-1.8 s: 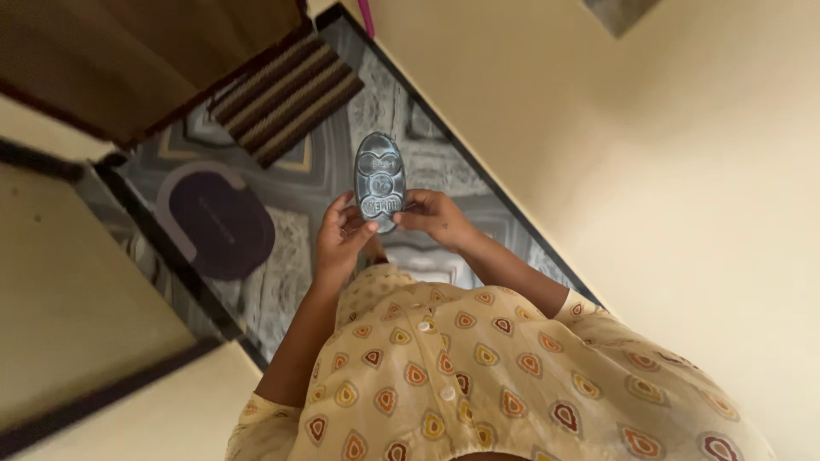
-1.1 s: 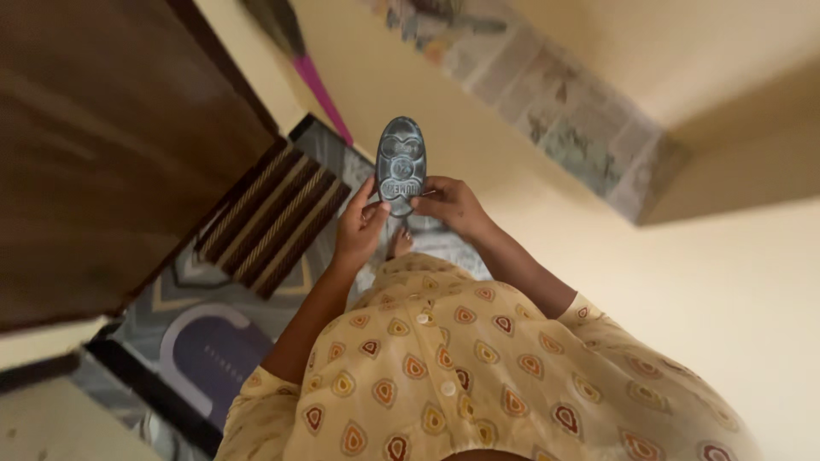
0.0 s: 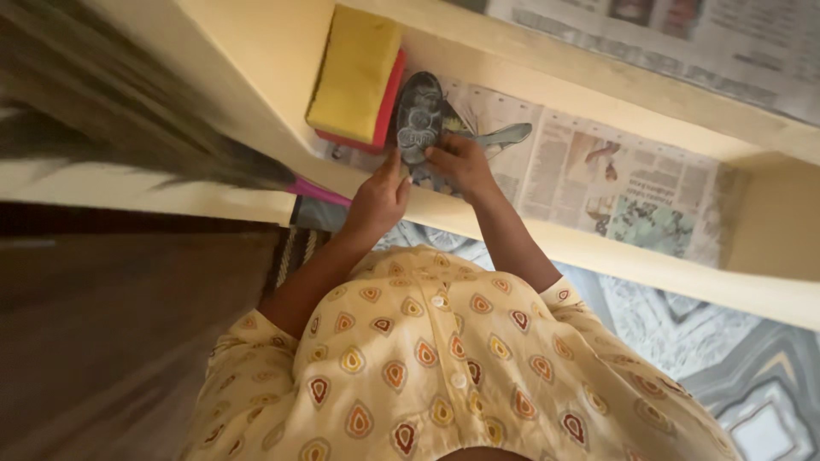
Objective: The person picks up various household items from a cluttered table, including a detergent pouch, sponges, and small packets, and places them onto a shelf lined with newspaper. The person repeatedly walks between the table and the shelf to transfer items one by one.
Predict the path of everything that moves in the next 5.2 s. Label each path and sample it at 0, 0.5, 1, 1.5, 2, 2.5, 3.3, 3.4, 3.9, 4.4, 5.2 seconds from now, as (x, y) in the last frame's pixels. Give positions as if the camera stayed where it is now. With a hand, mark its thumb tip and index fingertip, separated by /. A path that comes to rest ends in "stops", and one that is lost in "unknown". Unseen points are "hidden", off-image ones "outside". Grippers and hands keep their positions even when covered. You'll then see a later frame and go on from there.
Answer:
left hand: (409, 181)/(394, 145) (398, 187)/(394, 150) (397, 189)/(394, 149) (402, 195)/(397, 156) (468, 228)/(474, 200) (614, 350)/(629, 326) outside outside outside outside outside
right hand: (430, 150)/(426, 152) (428, 143)/(423, 139) (430, 142)/(426, 136) (428, 162)/(436, 139) (483, 222)/(497, 196) (617, 372)/(633, 353) outside outside outside outside outside

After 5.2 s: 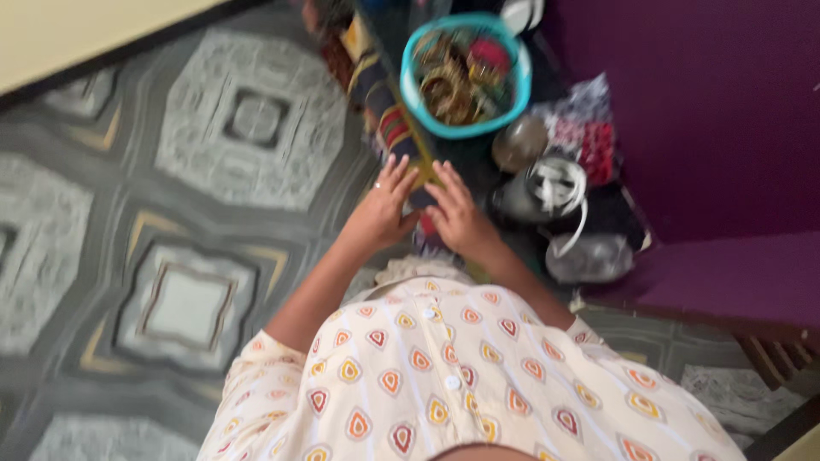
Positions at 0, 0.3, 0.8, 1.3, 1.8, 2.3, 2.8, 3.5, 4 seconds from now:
blue Rin detergent bar packet: hidden hidden hidden hidden hidden hidden (533, 91) (556, 32) (512, 43)
left hand: (422, 209)/(417, 162) (443, 136)/(459, 93) (483, 68)/(511, 37) (490, 94)/(520, 64) (487, 103)/(519, 69) (504, 95)/(524, 58) (499, 98)/(514, 59) (517, 56)/(528, 36) (509, 47)/(514, 54)
right hand: (429, 211)/(427, 185) (454, 139)/(453, 110) (499, 78)/(510, 60) (550, 76)/(566, 72) (526, 128)/(525, 122) (524, 124)/(524, 125) (522, 99)/(539, 108) (532, 56)/(575, 44) (485, 42)/(537, 29)

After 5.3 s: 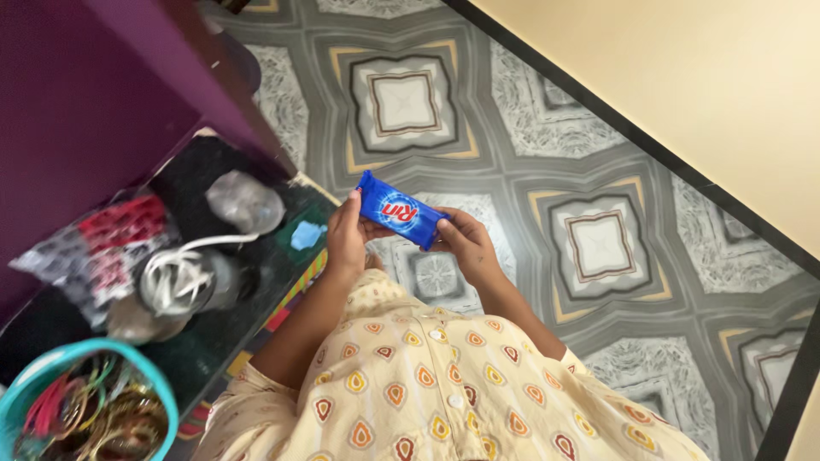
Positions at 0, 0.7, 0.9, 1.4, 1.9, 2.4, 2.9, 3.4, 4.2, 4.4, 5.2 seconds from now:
blue Rin detergent bar packet: (398, 213) outside outside outside outside outside outside outside outside outside outside
left hand: (350, 193)/(377, 197) outside outside outside outside outside outside outside outside outside outside
right hand: (441, 222)/(429, 213) (450, 11)/(439, 6) outside outside outside outside outside outside outside outside outside

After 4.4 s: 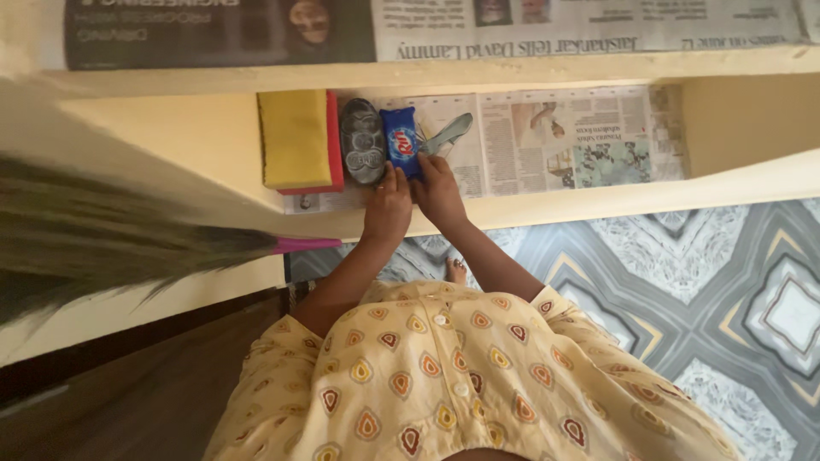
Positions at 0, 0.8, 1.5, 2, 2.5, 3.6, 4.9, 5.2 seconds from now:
left hand: (402, 193)/(396, 170) (521, 215)/(518, 188) (747, 315)/(768, 303) outside outside outside outside outside
right hand: (414, 182)/(421, 153) (534, 216)/(544, 199) (760, 322)/(780, 317) outside outside outside outside outside

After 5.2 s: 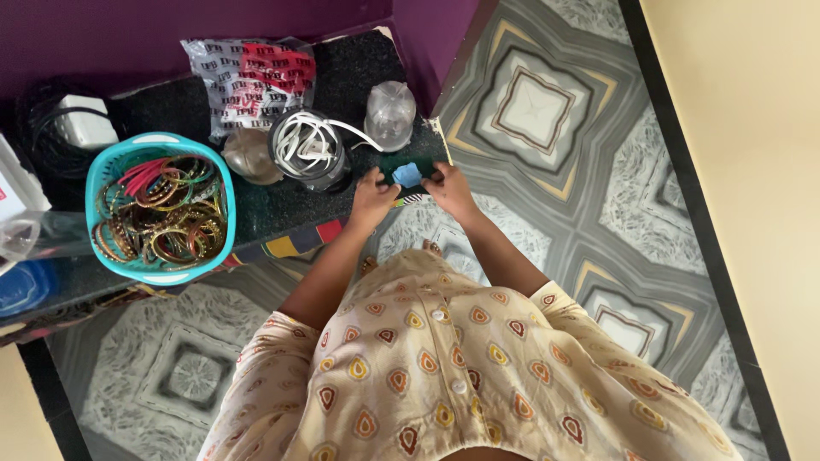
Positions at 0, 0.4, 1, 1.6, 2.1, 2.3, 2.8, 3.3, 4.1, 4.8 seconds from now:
green scouring pad with blue soap piece: (407, 175) (411, 177) (410, 177) (427, 177) (489, 174) (533, 157) (674, 83) outside outside outside
left hand: (399, 187)/(377, 166) (396, 184)/(382, 167) (397, 178)/(390, 171) (414, 176)/(407, 164) (469, 171)/(474, 163) (506, 157)/(508, 153) (643, 86)/(636, 87) outside outside outside
right hand: (422, 181)/(433, 163) (426, 181)/(432, 165) (425, 180)/(430, 170) (445, 181)/(448, 169) (505, 181)/(498, 172) (539, 164)/(534, 155) (664, 96)/(662, 89) outside outside outside

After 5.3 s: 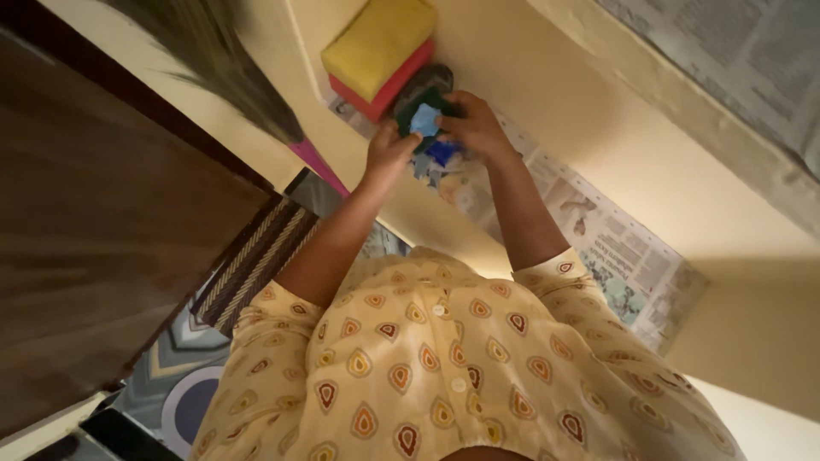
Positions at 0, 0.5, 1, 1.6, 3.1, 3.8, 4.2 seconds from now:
green scouring pad with blue soap piece: (425, 120) (424, 99) (426, 101) (423, 102) (438, 98) hidden hidden
left hand: (419, 134)/(416, 130) (418, 117)/(420, 105) (410, 123)/(403, 101) (409, 127)/(401, 112) (495, 191)/(487, 144) outside outside
right hand: (438, 122)/(440, 105) (443, 97)/(443, 81) (449, 92)/(447, 78) (446, 97)/(440, 87) (485, 197)/(503, 156) outside outside

